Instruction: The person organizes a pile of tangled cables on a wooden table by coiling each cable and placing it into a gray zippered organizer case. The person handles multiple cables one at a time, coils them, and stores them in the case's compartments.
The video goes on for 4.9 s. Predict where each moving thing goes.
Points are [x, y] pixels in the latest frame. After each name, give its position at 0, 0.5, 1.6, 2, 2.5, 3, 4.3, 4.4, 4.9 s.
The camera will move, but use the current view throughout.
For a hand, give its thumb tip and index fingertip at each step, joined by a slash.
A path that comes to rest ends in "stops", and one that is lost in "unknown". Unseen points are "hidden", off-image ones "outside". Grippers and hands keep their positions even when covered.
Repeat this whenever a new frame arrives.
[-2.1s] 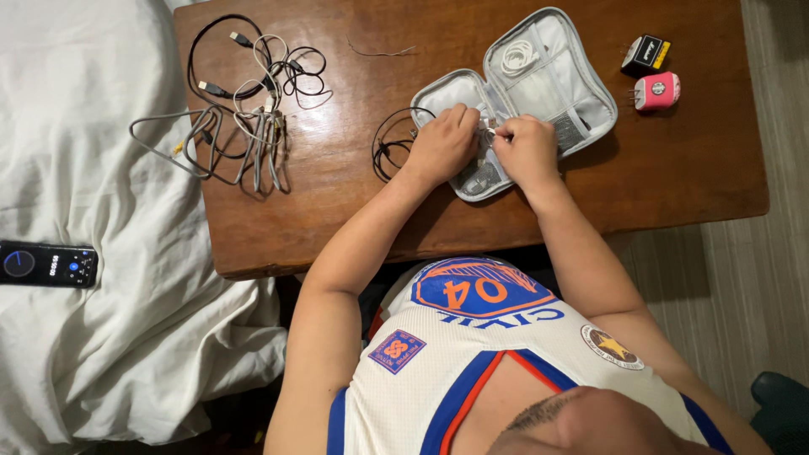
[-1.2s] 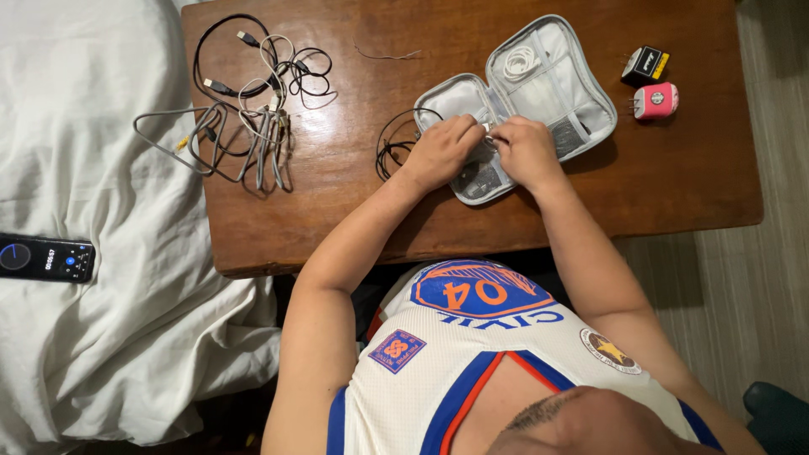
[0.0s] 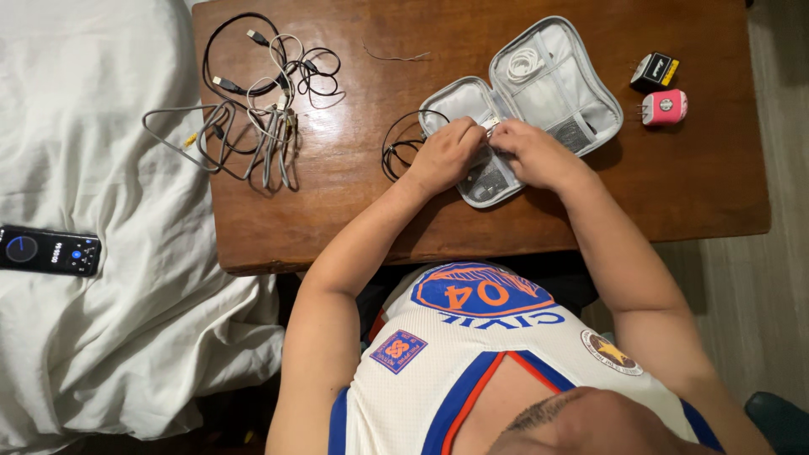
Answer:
coiled white cable: [488, 134] [488, 136] [487, 137] [487, 140] [486, 141] [481, 143] [473, 155] stops
left hand: [478, 147]/[479, 139] [476, 147]/[478, 140] [479, 145]/[479, 139] [481, 146]/[478, 141] [479, 147]/[479, 134] [466, 158]/[462, 151] [459, 168]/[465, 160] [455, 169]/[464, 156] [456, 168]/[453, 150]
right hand: [507, 158]/[492, 147] [495, 153]/[492, 143] [492, 151]/[494, 144] [482, 160]/[488, 141] [484, 155]/[492, 153] [478, 153]/[491, 141] [480, 144]/[488, 134] stops

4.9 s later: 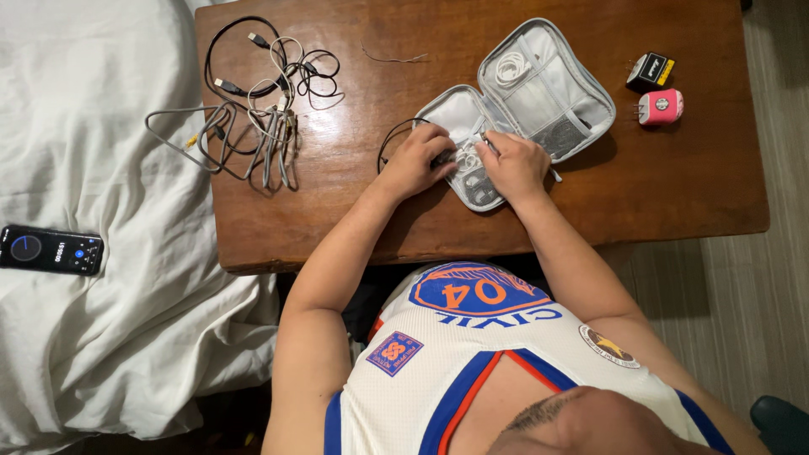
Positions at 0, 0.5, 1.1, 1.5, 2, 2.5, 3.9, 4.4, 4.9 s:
black USB cable: [394, 144] [394, 144] [394, 144] [394, 144] [396, 156] [388, 149] [350, 194] [356, 204] [359, 217]
left hand: [455, 168]/[452, 150] [448, 162]/[469, 148] [403, 166]/[395, 160] [363, 152]/[367, 140] [402, 181]/[399, 172] [404, 175]/[397, 169] [352, 177]/[369, 185] [335, 189]/[354, 195] [301, 203]/[332, 201]
right hand: [477, 146]/[485, 135] [471, 141]/[486, 129] [483, 131]/[496, 121] [478, 143]/[487, 126] [421, 167]/[419, 162] [413, 169]/[414, 161] [389, 133]/[397, 129] [394, 135]/[400, 130] [410, 146]/[412, 142]

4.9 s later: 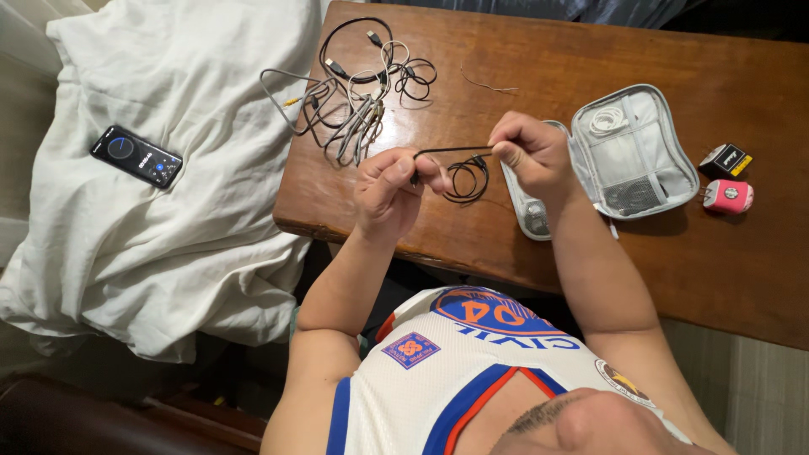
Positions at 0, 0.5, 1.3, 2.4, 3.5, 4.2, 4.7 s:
black USB cable: [463, 172] [464, 173] [479, 183] [509, 215] [476, 170] [515, 209] [485, 189]
left hand: [401, 163]/[426, 169] [376, 142]/[405, 133] [466, 159]/[470, 140] [506, 203]/[509, 192] [468, 165]/[475, 147] [504, 219]/[508, 207] [453, 188]/[477, 186]
right hand: [498, 150]/[498, 149] [495, 177]/[495, 176] [486, 224]/[492, 219] [543, 207]/[539, 200] [491, 230]/[489, 233] [541, 202]/[531, 209] [523, 189]/[521, 183]

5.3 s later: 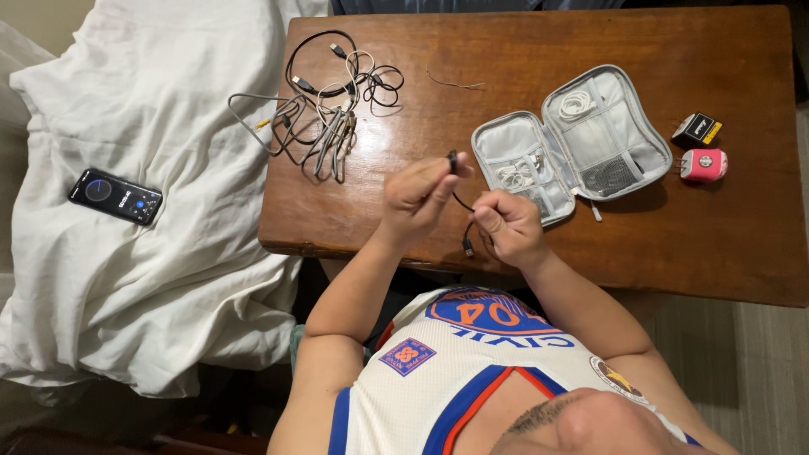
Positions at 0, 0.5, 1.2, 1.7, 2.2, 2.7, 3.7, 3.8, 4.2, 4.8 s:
black USB cable: [456, 174] [488, 203] [420, 164] [447, 159] [490, 190] [485, 206] [423, 186] [419, 183] [440, 189] [462, 185]
left hand: [456, 181]/[462, 162] [481, 213]/[494, 202] [401, 177]/[425, 153] [452, 175]/[454, 152] [478, 205]/[491, 187] [475, 220]/[479, 211] [397, 197]/[417, 193] [395, 193]/[415, 187] [418, 200]/[436, 195] [440, 190]/[459, 190]
right hand: [480, 211]/[477, 219] [508, 189]/[506, 194] [481, 188]/[479, 189] [479, 233]/[477, 240] [538, 214]/[521, 216] [531, 195]/[529, 195] [511, 197]/[509, 197] [506, 200]/[503, 205] [486, 188]/[477, 192] [509, 176]/[509, 172]

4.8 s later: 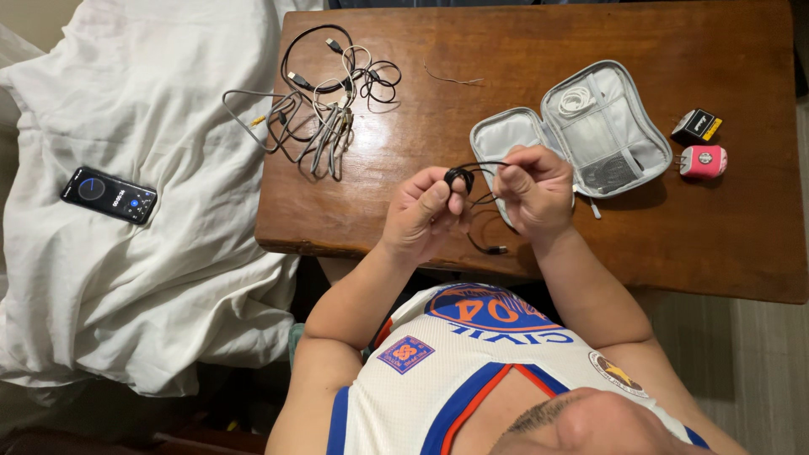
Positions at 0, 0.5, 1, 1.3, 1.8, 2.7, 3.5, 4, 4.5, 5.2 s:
black USB cable: [460, 181] [428, 173] [419, 155] [440, 160] [472, 178] [438, 160] [457, 176] [409, 156] [416, 166] [480, 192]
left hand: [438, 187]/[458, 186] [408, 186]/[428, 176] [414, 173]/[425, 151] [444, 178]/[447, 157] [472, 193]/[478, 178] [441, 170]/[442, 160] [457, 189]/[461, 179] [412, 166]/[410, 158] [415, 171]/[417, 166] [471, 195]/[475, 196]
right hand: [508, 171]/[508, 168] [501, 178]/[498, 182] [475, 215]/[472, 220] [487, 220]/[482, 232] [535, 210]/[516, 223] [584, 157]/[601, 158] [512, 198]/[516, 197] [650, 195]/[654, 194] [664, 185]/[666, 181] [528, 203]/[552, 172]

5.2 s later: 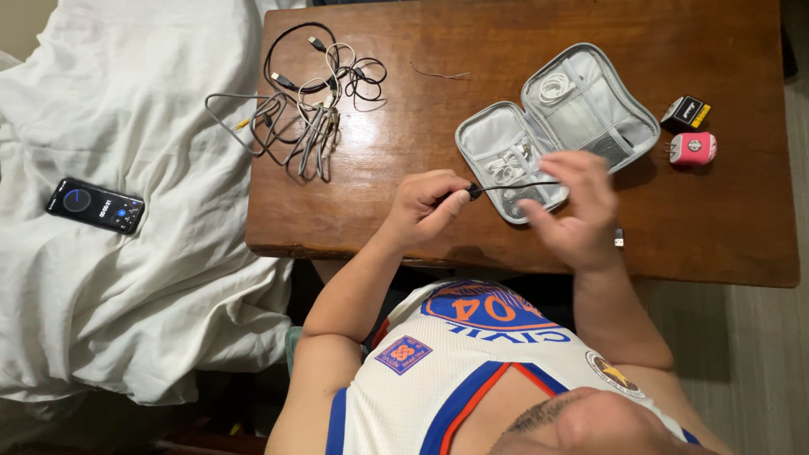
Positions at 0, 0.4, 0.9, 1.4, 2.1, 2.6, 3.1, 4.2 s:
black USB cable: [473, 191] [473, 198] [431, 163] [424, 150] [432, 138] [458, 160] [493, 198] [432, 161]
left hand: [464, 195]/[468, 195] [457, 200]/[472, 206] [408, 166]/[423, 172] [402, 158]/[420, 158] [432, 153]/[436, 134] [464, 179]/[464, 172] [491, 215]/[490, 200] [427, 179]/[440, 159]
right hand: [521, 201]/[544, 170] [520, 181]/[525, 175] [527, 186]/[526, 182] [472, 221]/[470, 222] [460, 250]/[459, 248] [546, 225]/[542, 221] [579, 161]/[567, 168] [469, 222]/[469, 222]

